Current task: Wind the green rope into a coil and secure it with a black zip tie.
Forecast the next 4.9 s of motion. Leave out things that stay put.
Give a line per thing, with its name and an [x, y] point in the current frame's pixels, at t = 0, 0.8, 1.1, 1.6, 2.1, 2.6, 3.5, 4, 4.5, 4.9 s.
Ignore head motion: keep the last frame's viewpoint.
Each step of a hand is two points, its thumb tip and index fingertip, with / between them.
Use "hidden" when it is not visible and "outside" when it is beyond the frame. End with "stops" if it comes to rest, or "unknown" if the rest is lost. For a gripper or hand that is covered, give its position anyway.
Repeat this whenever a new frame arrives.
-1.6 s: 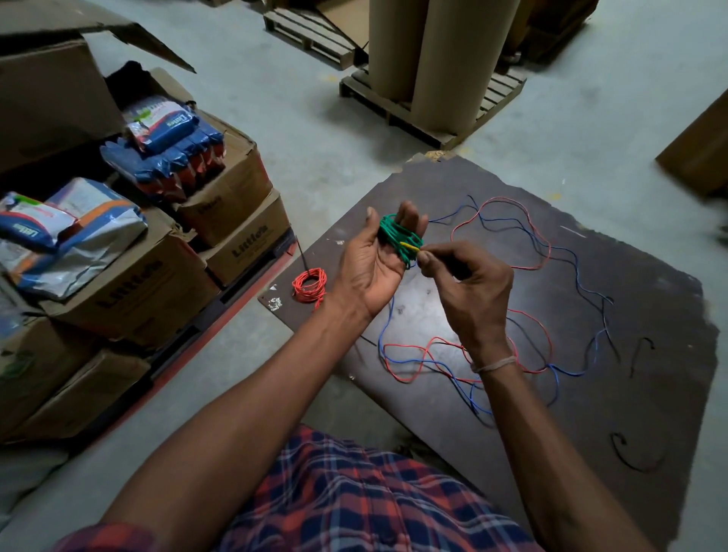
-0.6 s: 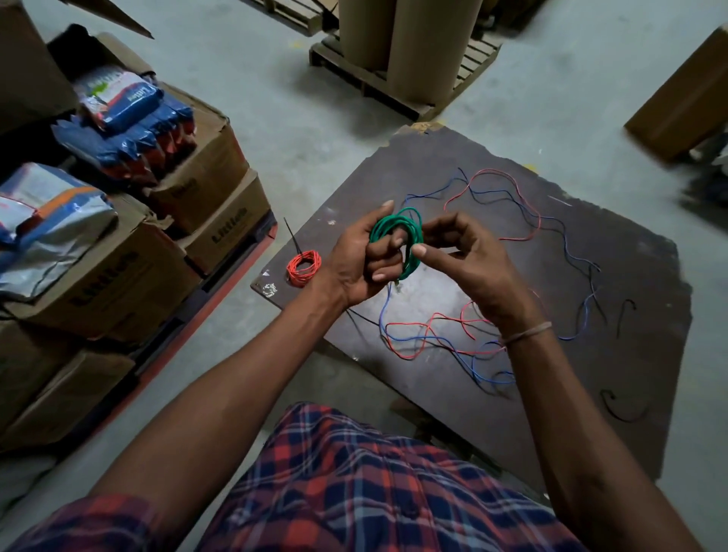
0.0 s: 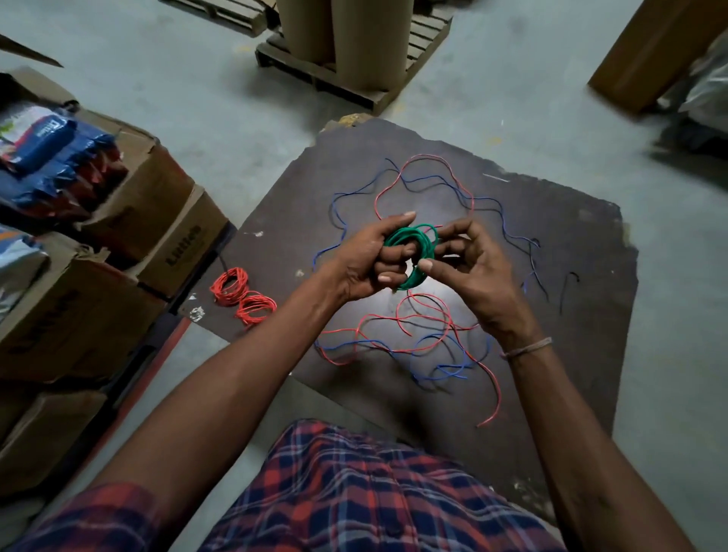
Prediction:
green rope: [409, 254] [496, 300] [503, 313] [488, 314] [442, 302] [418, 303] [389, 288] [376, 288] [359, 296] [321, 308]
black zip tie: hidden hidden [558, 380] [542, 366] [468, 302] [417, 294] [388, 272] [376, 275] [372, 257] [312, 279]
left hand: [413, 216]/[405, 251] [495, 273]/[484, 281] [502, 285]/[491, 293] [483, 289]/[478, 291] [443, 272]/[439, 280] [426, 267]/[423, 282] [391, 255]/[391, 257] [380, 255]/[377, 259] [359, 261]/[359, 266] [320, 275]/[320, 277]
right hand: [422, 266]/[439, 242] [518, 333]/[529, 327] [560, 395]/[565, 390] [549, 380]/[546, 383] [478, 302]/[479, 300] [435, 297]/[434, 299] [408, 287]/[412, 285] [394, 280]/[400, 283] [381, 257]/[385, 256] [334, 272]/[336, 279]

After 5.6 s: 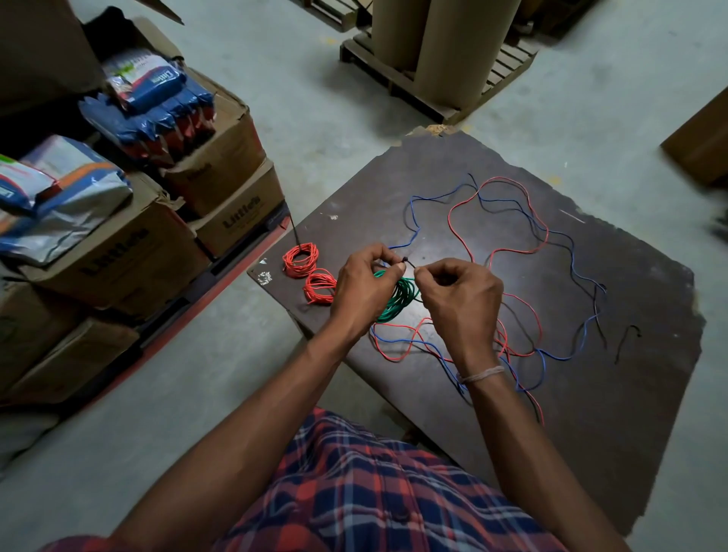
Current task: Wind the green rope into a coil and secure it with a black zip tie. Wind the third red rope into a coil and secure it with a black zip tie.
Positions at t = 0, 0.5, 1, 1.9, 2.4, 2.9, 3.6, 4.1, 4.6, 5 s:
green rope: [396, 297] [403, 291] [400, 297] [373, 305] [354, 287] [339, 259] [330, 231] stops
black zip tie: [411, 265] [415, 267] [414, 276] [387, 263] [366, 246] [333, 234] [358, 218] [364, 222] stops
red rope: [491, 256] [491, 256] [491, 256] [491, 256] [491, 256] [491, 256] [491, 256] [491, 256] [491, 256] [489, 313]
left hand: [402, 263]/[398, 266] [407, 266]/[406, 269] [407, 277]/[406, 275] [370, 271]/[372, 277] [346, 265]/[351, 262] [325, 241]/[325, 241] [285, 252]/[290, 250] [346, 274]/[350, 271] [417, 319]/[420, 319] [436, 334]/[434, 325]
right hand: [424, 266]/[419, 271] [421, 263]/[426, 266] [424, 268]/[426, 277] [407, 217]/[409, 218] [382, 197]/[383, 203] [333, 257]/[340, 255] [330, 234]/[341, 240] [407, 274]/[404, 274] [510, 359]/[506, 347] [541, 384]/[543, 373]

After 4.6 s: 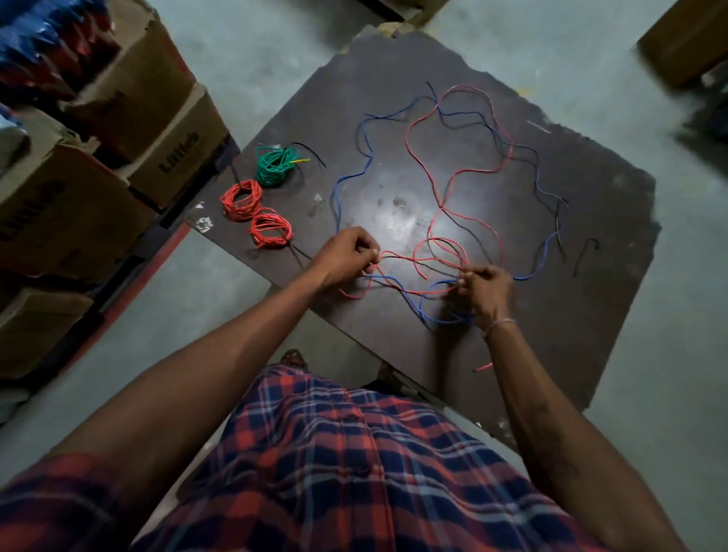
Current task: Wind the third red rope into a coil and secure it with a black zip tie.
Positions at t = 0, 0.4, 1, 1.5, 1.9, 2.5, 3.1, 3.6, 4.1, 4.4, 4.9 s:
red rope: [439, 233] [446, 239] [440, 233] [460, 197] [447, 197] [411, 174] [361, 217] [374, 186] [344, 207] [370, 211] [353, 193]
left hand: [371, 253]/[374, 253] [395, 266]/[392, 257] [404, 263]/[401, 253] [448, 221]/[447, 225] [416, 190]/[422, 205] [384, 153]/[395, 168] [355, 175]/[366, 171] [362, 183]/[392, 183] [343, 182]/[344, 201] [365, 211]/[389, 208] [344, 170]/[372, 177]
right hand: [470, 284]/[466, 273] [501, 304]/[503, 294] [451, 253]/[454, 253] [486, 168]/[485, 169] [465, 208]/[458, 208] [424, 186]/[423, 218] [369, 249]/[372, 255] [379, 174]/[379, 194] [368, 262]/[366, 263] [401, 166]/[408, 177] [356, 229]/[350, 252]

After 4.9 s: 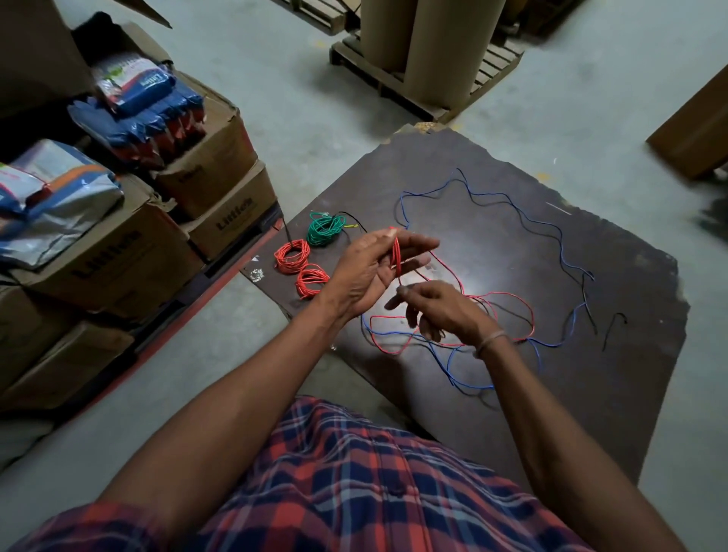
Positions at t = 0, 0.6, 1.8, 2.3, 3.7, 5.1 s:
red rope: [397, 256] [406, 273] [389, 250] [369, 242] [374, 261] [402, 234]
left hand: [394, 237]/[418, 244] [403, 272]/[417, 280] [382, 253]/[400, 250] [364, 227]/[387, 230] [374, 261]/[383, 277] [399, 222]/[426, 234]
right hand: [400, 286]/[392, 307] [450, 227]/[446, 239] [445, 200]/[436, 209] [387, 282]/[385, 307] [451, 230]/[449, 231] [415, 236]/[413, 253]

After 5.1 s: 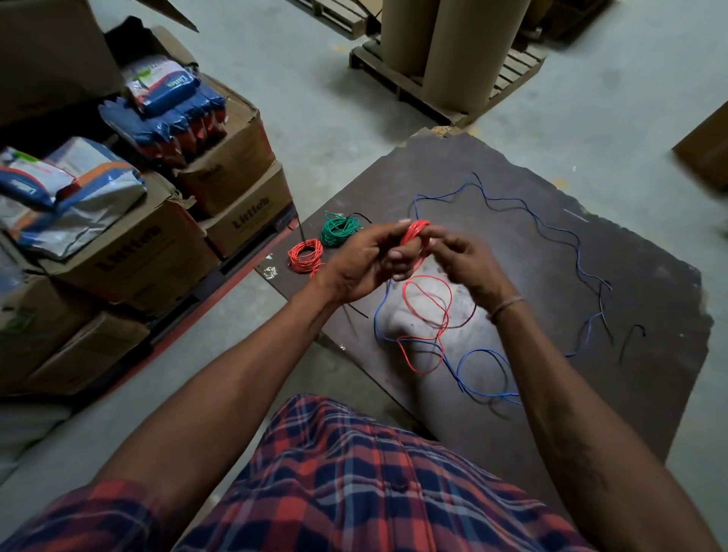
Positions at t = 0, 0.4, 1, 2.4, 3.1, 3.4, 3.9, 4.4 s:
red rope: [415, 236] [375, 212] [419, 245] [394, 243] [406, 267] [373, 212] [390, 247] [375, 246]
left hand: [412, 224]/[439, 236] [375, 208]/[392, 225] [414, 239]/[436, 256] [390, 223]/[414, 232] [409, 245]/[432, 275] [360, 189]/[390, 191] [409, 255]/[389, 271] [389, 259]/[365, 262]
right hand: [428, 239]/[425, 255] [418, 273]/[423, 281] [440, 220]/[433, 227] [395, 289]/[381, 306] [430, 254]/[437, 274] [402, 295]/[393, 301] [424, 266]/[425, 264] [451, 249]/[442, 242]

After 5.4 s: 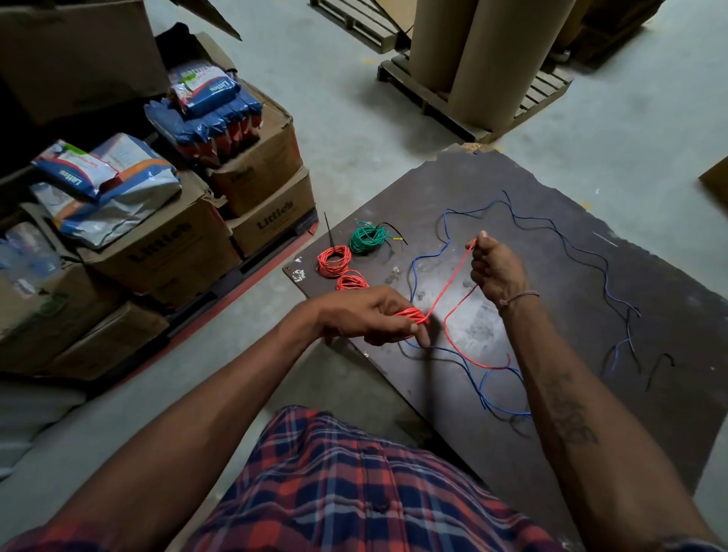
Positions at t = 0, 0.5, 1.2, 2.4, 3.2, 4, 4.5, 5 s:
red rope: [413, 316] [426, 250] [435, 282] [462, 285] [447, 251] [505, 292] [552, 315] [598, 336]
left hand: [414, 325]/[421, 339] [414, 235]/[444, 249] [432, 272]/[427, 301] [467, 268]/[479, 300] [436, 224]/[463, 270] [505, 257]/[505, 288] [555, 286]/[547, 307] [598, 304]/[585, 310]
right hand: [482, 236]/[469, 247] [411, 290]/[409, 302] [470, 256]/[465, 270] [538, 212]/[525, 210] [460, 258]/[466, 257] [513, 302]/[522, 279] [554, 327]/[572, 310] [604, 347]/[613, 338]

